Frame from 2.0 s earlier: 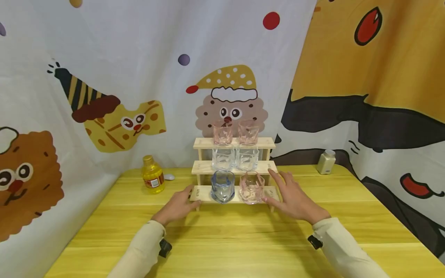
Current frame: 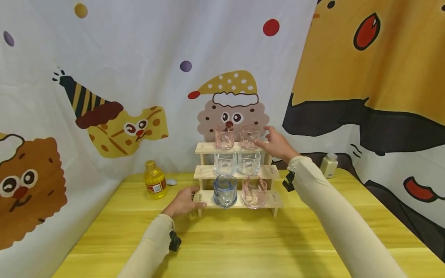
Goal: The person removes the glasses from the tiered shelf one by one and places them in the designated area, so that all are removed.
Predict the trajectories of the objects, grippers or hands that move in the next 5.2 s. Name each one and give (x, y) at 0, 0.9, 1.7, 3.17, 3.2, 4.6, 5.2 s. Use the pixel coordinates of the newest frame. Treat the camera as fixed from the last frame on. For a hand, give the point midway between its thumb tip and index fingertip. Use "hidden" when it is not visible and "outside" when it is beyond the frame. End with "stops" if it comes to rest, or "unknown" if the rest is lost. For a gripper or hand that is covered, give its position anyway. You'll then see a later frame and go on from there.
pink glass: (250, 138) (250, 138) (251, 139) (278, 137) (279, 137) (295, 159) (292, 176)
right hand: (261, 134) (254, 130) (252, 130) (283, 128) (284, 128) (299, 152) (296, 169)

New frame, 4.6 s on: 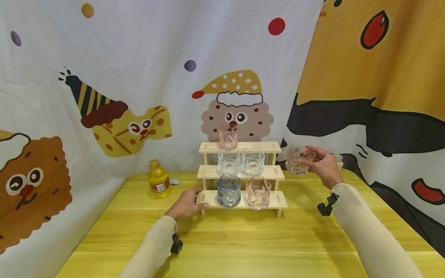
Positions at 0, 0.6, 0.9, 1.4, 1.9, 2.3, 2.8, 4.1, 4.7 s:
pink glass: (299, 160) (297, 176) (295, 181) (294, 184) stops
right hand: (304, 152) (300, 169) (297, 174) (294, 176) (296, 178) (296, 179) (296, 179) (275, 152) (259, 142)

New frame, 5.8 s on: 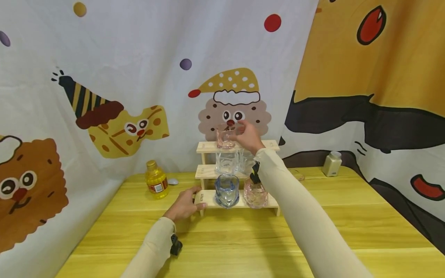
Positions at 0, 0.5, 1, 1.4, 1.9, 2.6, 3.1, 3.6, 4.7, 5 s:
pink glass: (226, 138) (226, 137) (225, 137) (226, 137) (231, 132) (250, 129) (263, 133) (278, 139) (309, 157) (316, 161)
right hand: (234, 129) (227, 128) (225, 128) (227, 127) (232, 123) (250, 120) (265, 123) (280, 128) (314, 148) (320, 153)

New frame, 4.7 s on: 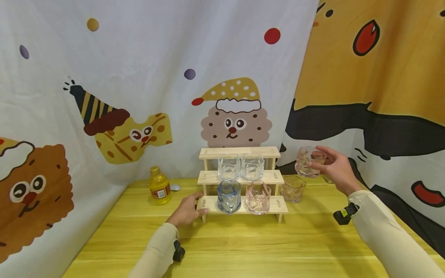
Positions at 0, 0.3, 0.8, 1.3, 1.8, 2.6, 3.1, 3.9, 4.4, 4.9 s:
pink glass: (309, 162) (316, 166) (321, 173) (319, 182) (316, 187) stops
right hand: (314, 153) (320, 158) (326, 166) (324, 174) (320, 180) (319, 182) (320, 183) (314, 171) (291, 164) (273, 163)

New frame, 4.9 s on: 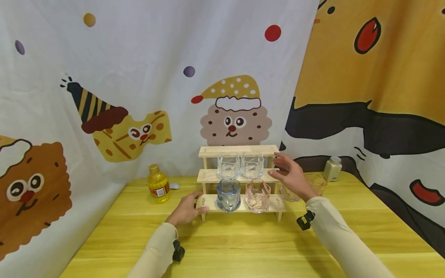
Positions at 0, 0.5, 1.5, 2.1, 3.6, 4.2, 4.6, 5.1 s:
clear glass: (252, 167) (252, 167) (253, 166) (263, 164) (317, 168) (340, 172) (345, 176) (345, 184)
right hand: (273, 162) (261, 160) (256, 161) (267, 158) (323, 160) (345, 164) (354, 170) (355, 178)

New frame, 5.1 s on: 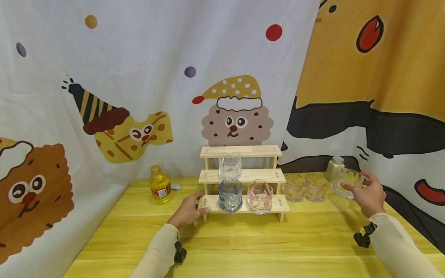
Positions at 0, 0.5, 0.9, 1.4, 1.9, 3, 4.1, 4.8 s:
clear glass: (348, 184) (344, 187) (341, 188) (340, 189) (339, 189) stops
right hand: (358, 178) (353, 182) (349, 183) (347, 184) (345, 185) (341, 172) (272, 160) (248, 159)

